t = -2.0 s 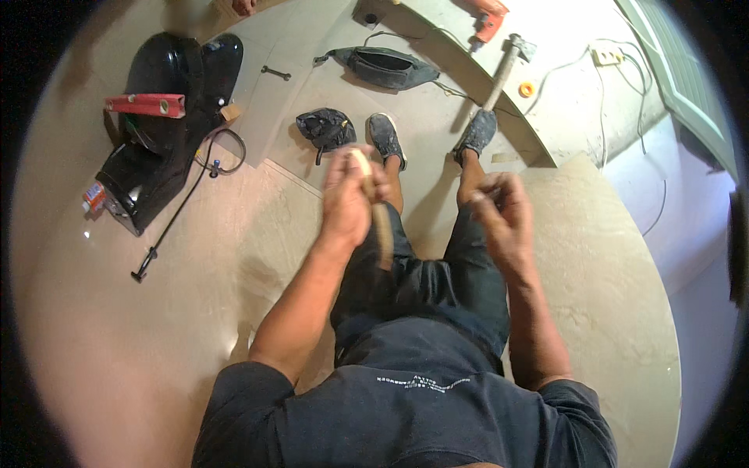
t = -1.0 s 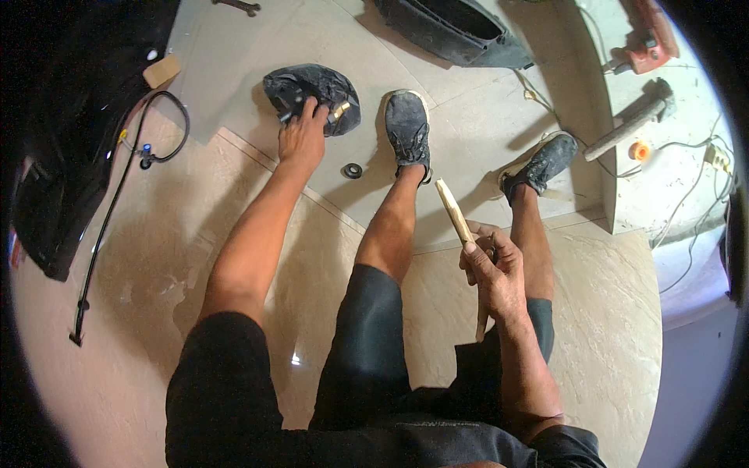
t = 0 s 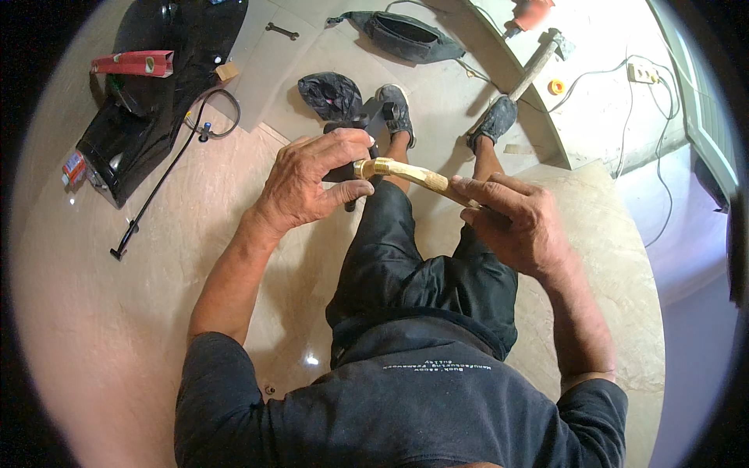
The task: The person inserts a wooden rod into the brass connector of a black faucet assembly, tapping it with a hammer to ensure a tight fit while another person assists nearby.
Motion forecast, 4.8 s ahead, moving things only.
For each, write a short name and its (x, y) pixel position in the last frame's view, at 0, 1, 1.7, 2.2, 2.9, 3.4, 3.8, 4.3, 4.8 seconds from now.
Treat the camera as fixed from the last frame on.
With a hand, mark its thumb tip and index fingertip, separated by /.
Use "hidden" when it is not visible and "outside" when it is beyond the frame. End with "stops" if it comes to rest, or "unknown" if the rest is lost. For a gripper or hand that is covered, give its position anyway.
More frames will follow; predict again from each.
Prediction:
whittled wooden stick: (462, 198) (454, 151) (433, 104) (421, 95) (408, 114) (420, 117) (416, 116) (407, 119) (406, 119)
black faucet with brass connector: (349, 154) (347, 122) (330, 96) (333, 96) stops
small dark-handled knife: (494, 218) hidden (442, 101) (449, 104) (457, 109) (448, 112) (445, 105) stops
left hand: (374, 189)/(368, 149) (367, 163)/(366, 131) (342, 104)/(338, 91) (347, 101)/(344, 96) (415, 90)/(419, 90) (440, 108)/(444, 110) (440, 105)/(442, 103) (439, 103)/(437, 105) (440, 102)/(434, 107)
right hand: (474, 214)/(457, 180) (460, 160)/(449, 140) (425, 97)/(428, 93) (415, 81)/(410, 82) (449, 106)/(448, 98) (446, 106)/(446, 96) stops

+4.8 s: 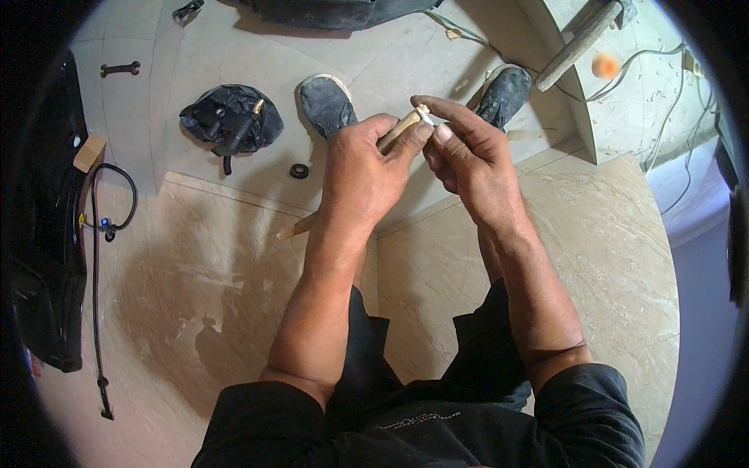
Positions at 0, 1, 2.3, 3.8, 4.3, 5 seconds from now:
whittled wooden stick: (355, 179) (360, 176) (365, 165) (363, 177) (362, 171) (357, 186)
small dark-handled knife: (438, 129) (434, 131) (421, 137) (422, 130) (417, 133) (411, 135)
left hand: (420, 129)/(408, 133) (415, 135)/(407, 145) (417, 139)/(416, 129) (421, 130)/(404, 149) (420, 129)/(401, 145) (415, 131)/(406, 134)
right hand: (432, 133)/(422, 102) (425, 139)/(420, 105) (419, 134)/(411, 100) (417, 128)/(413, 106) (419, 128)/(412, 106) (413, 130)/(404, 109)

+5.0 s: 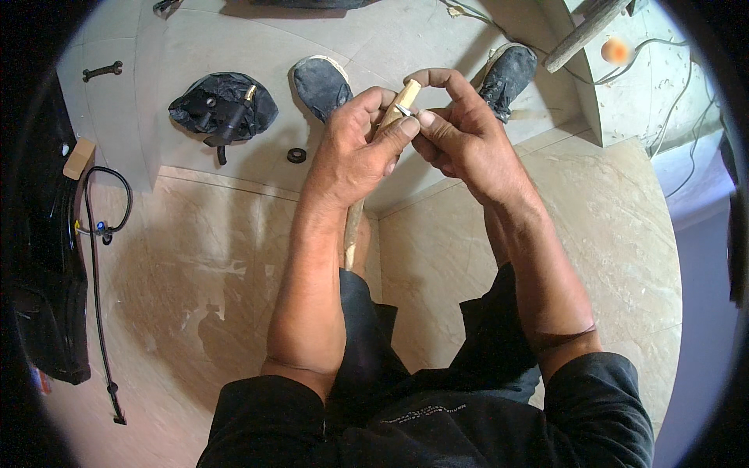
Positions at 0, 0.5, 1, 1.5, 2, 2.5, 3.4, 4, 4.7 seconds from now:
whittled wooden stick: (363, 173) (368, 175) (378, 173) (375, 162) (370, 167) (384, 173) (373, 170) (381, 179) (378, 177)
small dark-handled knife: (420, 118) (421, 114) (440, 93) (428, 112) (441, 99) (429, 116) (430, 115) (426, 123) (428, 115)
left hand: (426, 114)/(413, 117) (429, 109)/(410, 126) (431, 102)/(418, 114) (434, 106)/(426, 103) (437, 109)/(424, 115) (429, 118)/(433, 115) (438, 110)/(411, 125) (435, 114)/(413, 138) (436, 110)/(415, 136)
right hand: (422, 113)/(412, 90) (422, 111)/(408, 86) (435, 95)/(422, 67) (426, 107)/(415, 81) (432, 106)/(420, 75) (426, 115)/(413, 79) (429, 112)/(417, 85) (426, 122)/(407, 95) (429, 113)/(412, 90)

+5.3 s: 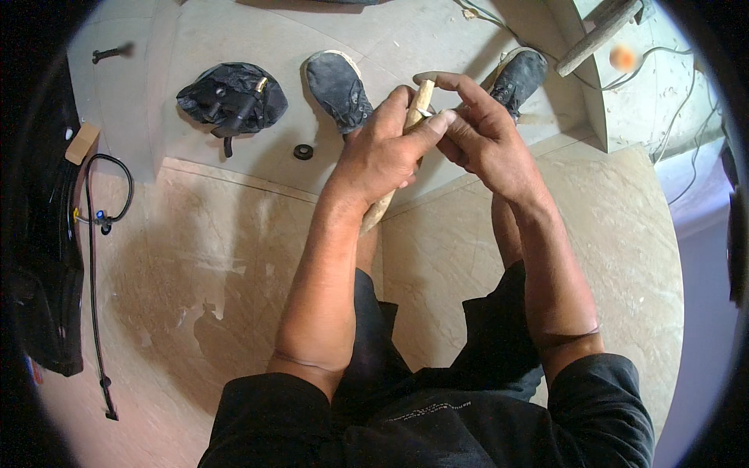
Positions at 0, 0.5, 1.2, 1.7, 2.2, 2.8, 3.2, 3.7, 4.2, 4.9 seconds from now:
whittled wooden stick: (396, 170) (388, 170) (435, 105) (425, 118) (483, 315) outside outside outside outside outside
black faucet with brass connector: (233, 105) (233, 105) (233, 105) (238, 103) (175, 219) hidden hidden hidden hidden hidden
small dark-handled knife: (440, 121) (445, 106) (459, 108) (448, 117) (514, 312) hidden hidden hidden hidden hidden
left hand: (445, 107)/(432, 128) (447, 105)/(433, 122) (265, 99)/(294, 102) (232, 102)/(243, 107) (181, 224)/(194, 195) unknown
right hand: (442, 111)/(424, 84) (444, 103)/(425, 86) (426, 106)/(427, 90) (419, 120)/(415, 106) (478, 335)/(464, 279) outside unknown

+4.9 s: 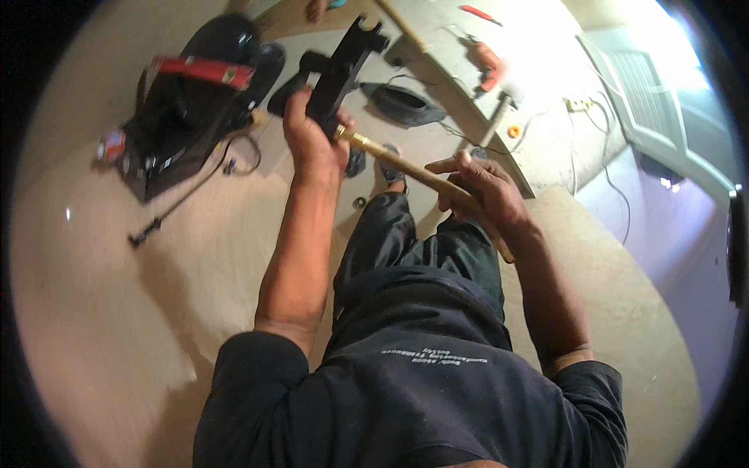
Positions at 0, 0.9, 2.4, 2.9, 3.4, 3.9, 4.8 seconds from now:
whittled wooden stick: (445, 187) (498, 140) (495, 91) (497, 98) (497, 101) (513, 124) (472, 92)
black faucet with brass connector: (341, 73) (492, 84) (479, 50) (484, 51) (482, 54) (481, 33) (441, 28)
small dark-handled knife: hidden hidden hidden hidden hidden (520, 101) (476, 99)
left hand: (301, 88)/(319, 92) (479, 74)/(477, 78) (468, 44)/(471, 47) (472, 46)/(473, 47) (470, 48)/(471, 49) (468, 38)/(472, 43) (421, 31)/(436, 37)
right hand: (454, 164)/(438, 175) (488, 116)/(479, 120) (484, 79)/(479, 82) (487, 79)/(486, 77) (485, 82)/(486, 76) (517, 92)/(511, 90) (469, 96)/(469, 84)

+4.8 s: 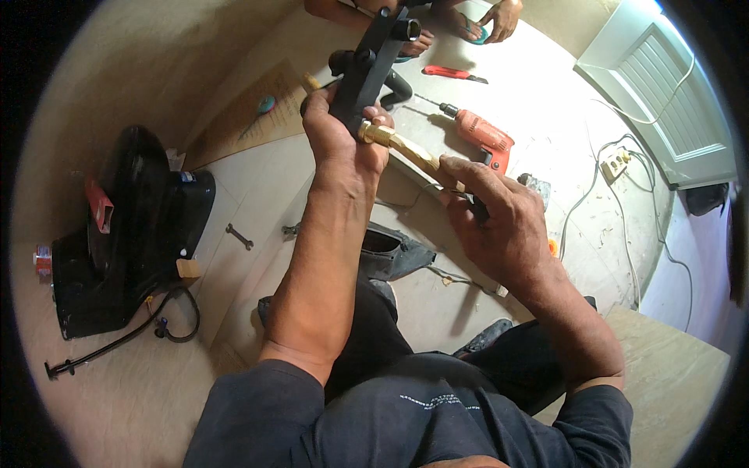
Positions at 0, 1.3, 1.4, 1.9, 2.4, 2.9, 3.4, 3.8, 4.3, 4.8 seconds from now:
whittled wooden stick: (461, 190) (464, 201) (463, 211) (464, 187) (473, 194) (516, 184) (517, 199) (518, 188) (523, 181) (555, 191)
black faucet with brass connector: (367, 70) (365, 67) (362, 68) (368, 70) (388, 75) (432, 111) (457, 118) (449, 103) (460, 100) (403, 80)
small dark-handled knife: (475, 205) (472, 199) (473, 198) (478, 193) (484, 201) (504, 198) (518, 197) (515, 185) (523, 178) (556, 185)
left hand: (330, 85)/(362, 90) (335, 64)/(352, 69) (329, 60)/(348, 67) (337, 60)/(348, 66) (362, 69)/(369, 72) (415, 106)/(421, 108) (440, 119)/(445, 118) (420, 113)/(445, 109) (425, 111)/(459, 106) (394, 100)/(407, 96)
right hand: (456, 201)/(449, 166) (453, 197)/(455, 189) (448, 190)/(438, 199) (466, 205)/(477, 190) (470, 207)/(477, 205) (511, 188)/(514, 185) (513, 201)/(521, 201) (504, 192)/(514, 187) (515, 192)/(521, 180) (546, 195)/(555, 193)

